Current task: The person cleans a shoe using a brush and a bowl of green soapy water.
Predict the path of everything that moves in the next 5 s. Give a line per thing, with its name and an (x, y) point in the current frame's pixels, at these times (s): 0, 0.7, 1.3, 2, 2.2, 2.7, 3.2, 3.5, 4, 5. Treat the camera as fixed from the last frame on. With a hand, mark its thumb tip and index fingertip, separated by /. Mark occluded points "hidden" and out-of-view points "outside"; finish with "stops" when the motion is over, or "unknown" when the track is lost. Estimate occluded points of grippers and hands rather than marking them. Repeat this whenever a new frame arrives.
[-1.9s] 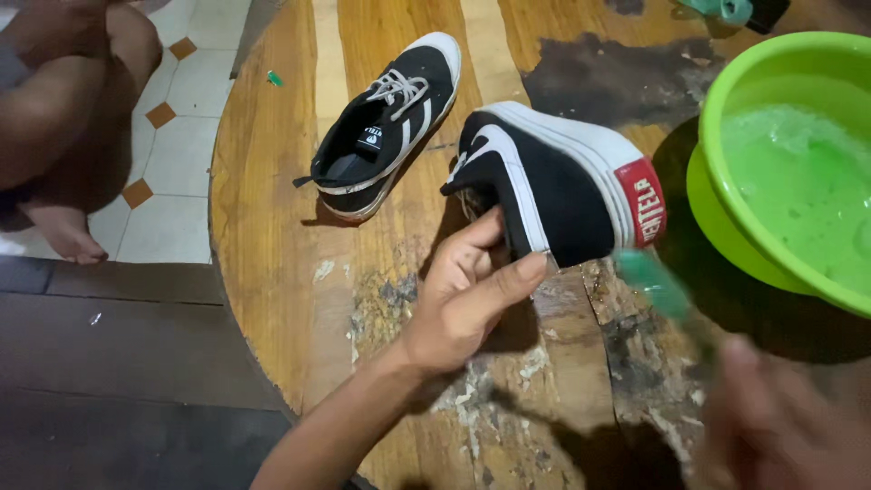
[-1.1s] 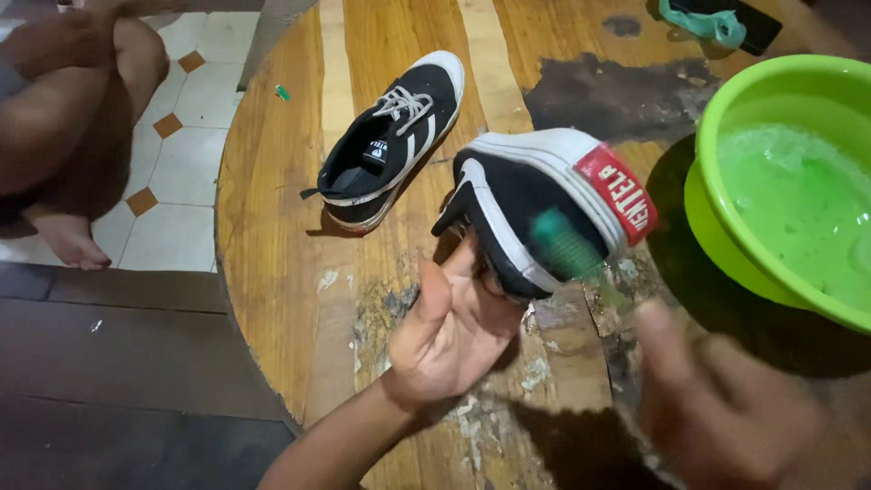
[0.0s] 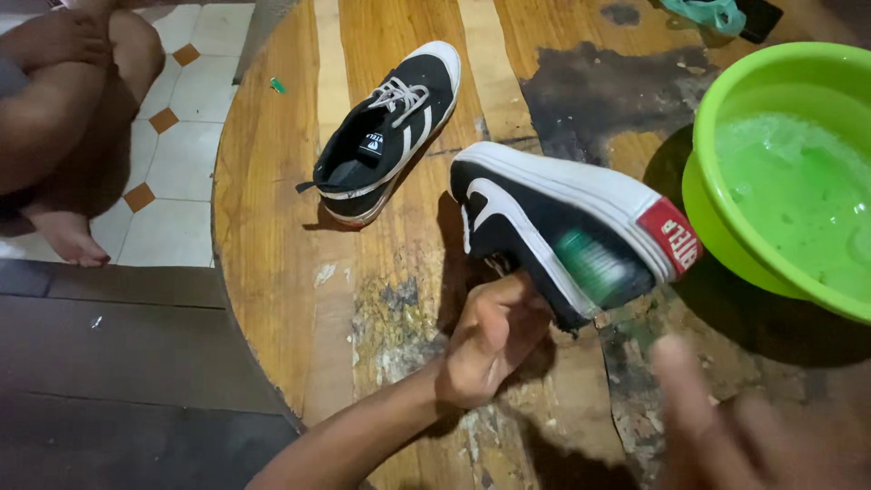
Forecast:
black and white sneaker: (572, 229) (553, 219) (489, 191) (473, 181) (473, 180) (469, 182) (505, 215) (521, 220) (523, 261) (498, 262)
green toothbrush: (621, 294) (642, 290) (543, 298) (516, 276) (540, 257) (531, 270) (556, 303) (593, 303) (574, 321) (509, 352)
left hand: (491, 309)/(557, 326) (443, 283)/(546, 244) (339, 245)/(435, 199) (315, 237)/(407, 197) (314, 224)/(411, 177) (305, 231)/(400, 193) (370, 261)/(456, 209) (469, 263)/(439, 295) (498, 319)/(482, 338) (456, 352)/(441, 361)
right hand: (697, 412)/(653, 349) (702, 370)/(684, 332) (603, 333)/(583, 304) (572, 303)/(554, 291) (586, 297)/(581, 274) (583, 293)/(567, 282) (597, 485)/(616, 312) (716, 356)/(664, 328) (676, 373)/(623, 329) (591, 374)/(547, 362)

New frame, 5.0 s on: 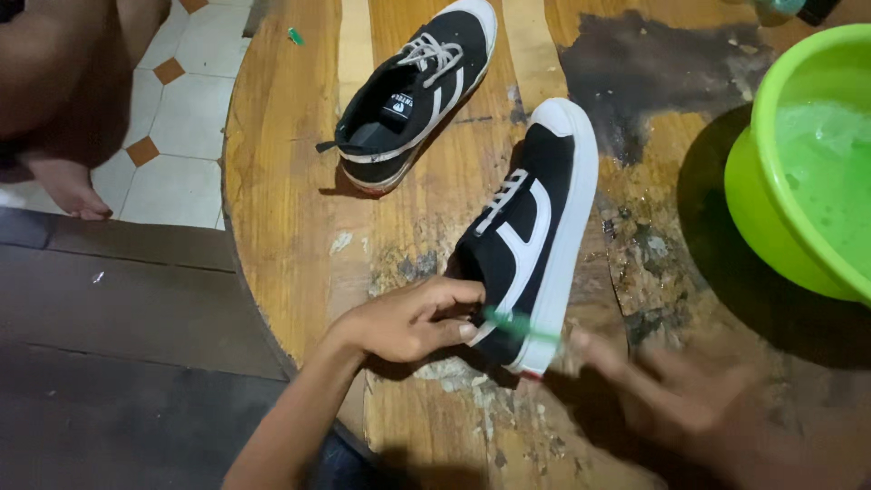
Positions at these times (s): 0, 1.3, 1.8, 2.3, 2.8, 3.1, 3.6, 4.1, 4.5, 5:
green toothbrush: (536, 333) (542, 270) (522, 270) (557, 193) (547, 230) (538, 277) (524, 285) (526, 258) (526, 326) (556, 250)
left hand: (482, 330)/(466, 338) (487, 328)/(475, 334) (484, 326)/(501, 310) (488, 323)/(456, 310) (490, 326)/(455, 312) (487, 324)/(481, 318) (487, 328)/(470, 319) (488, 327)/(496, 310) (491, 328)/(463, 316) (490, 328)/(484, 312)
right hand: (623, 362)/(578, 346) (622, 309)/(583, 281) (601, 308)/(559, 279) (628, 244)/(586, 209) (624, 269)/(573, 228) (634, 329)/(571, 285) (601, 338)/(560, 290) (603, 301)/(555, 268) (611, 369)/(566, 320) (632, 325)/(588, 275)

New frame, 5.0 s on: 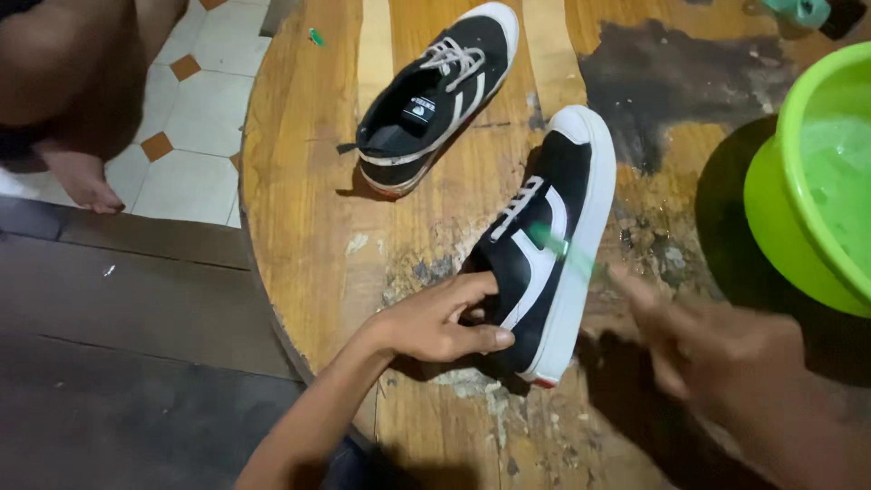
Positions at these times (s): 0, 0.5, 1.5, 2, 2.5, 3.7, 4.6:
black and white sneaker: (547, 246) (538, 242) (542, 246) (557, 227) (557, 227) (584, 187) (570, 198)
green toothbrush: (577, 256) (545, 330) (589, 225) (602, 223) (613, 219) (681, 162) (639, 183)
left hand: (512, 334)/(505, 317) (518, 319)/(504, 331) (525, 318)/(470, 326) unknown
right hand: (653, 334)/(611, 283) (628, 362)/(588, 327) (658, 276)/(623, 240) (662, 273)/(631, 236) (671, 278)/(648, 235) (729, 239)/(715, 186) (709, 243)/(682, 195)

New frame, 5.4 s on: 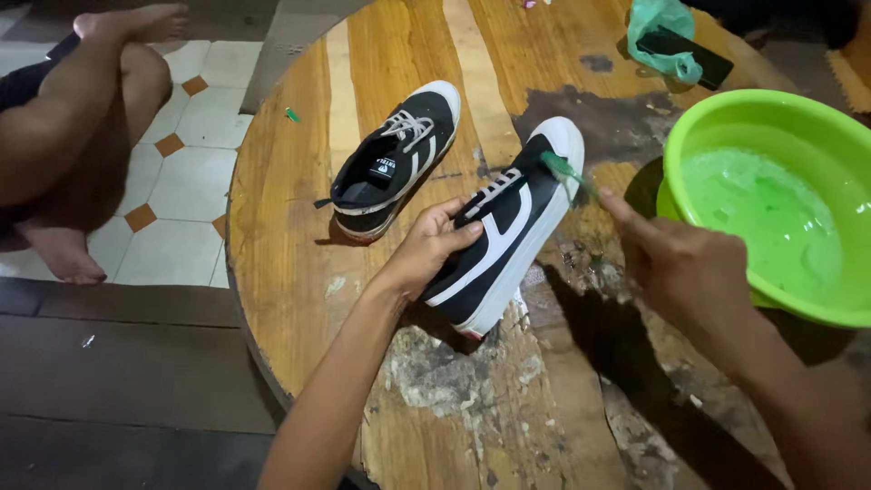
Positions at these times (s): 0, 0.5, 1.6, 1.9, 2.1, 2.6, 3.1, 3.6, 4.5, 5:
green toothbrush: (578, 178) (524, 234) (495, 255) (499, 256) (524, 220) (511, 233) (502, 251) (514, 247) (517, 235) (505, 257)
left hand: (483, 229)/(491, 204) (465, 206)/(481, 205) (459, 191)/(452, 233) (458, 195)/(447, 229) (460, 194)/(455, 229) (460, 194)/(450, 231) (458, 196)/(443, 232) (457, 194)/(454, 234) (473, 204)/(476, 226) (473, 205)/(474, 224)
right hand: (623, 236)/(601, 205) (582, 277)/(557, 240) (551, 306)/(525, 276) (546, 304)/(524, 268) (573, 286)/(544, 242) (557, 278)/(534, 245) (553, 298)/(528, 263) (565, 299)/(543, 286) (570, 291)/(548, 281) (565, 311)/(547, 305)

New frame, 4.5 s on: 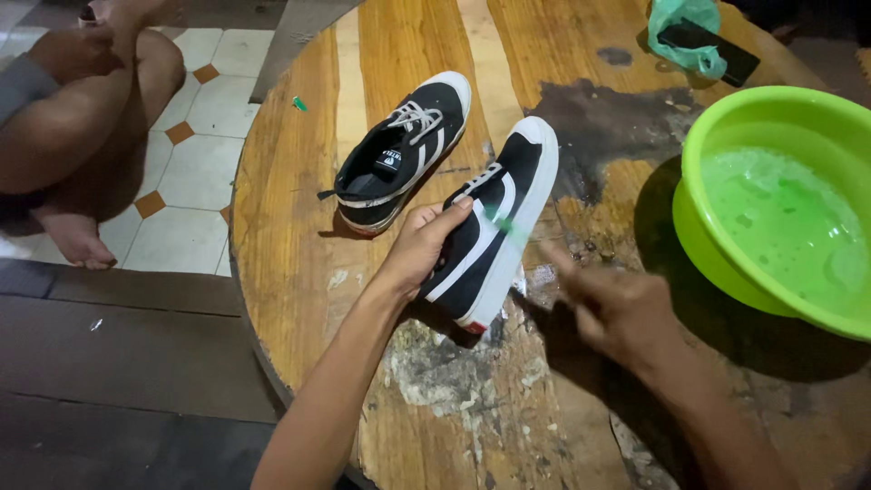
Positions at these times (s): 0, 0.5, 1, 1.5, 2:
green toothbrush: (520, 233) (507, 255) (495, 275) (550, 170) (548, 142)
right hand: (574, 292)/(551, 282) (568, 313)/(549, 307) (549, 317)/(524, 278) (599, 235)/(570, 193) (600, 202)/(569, 156)

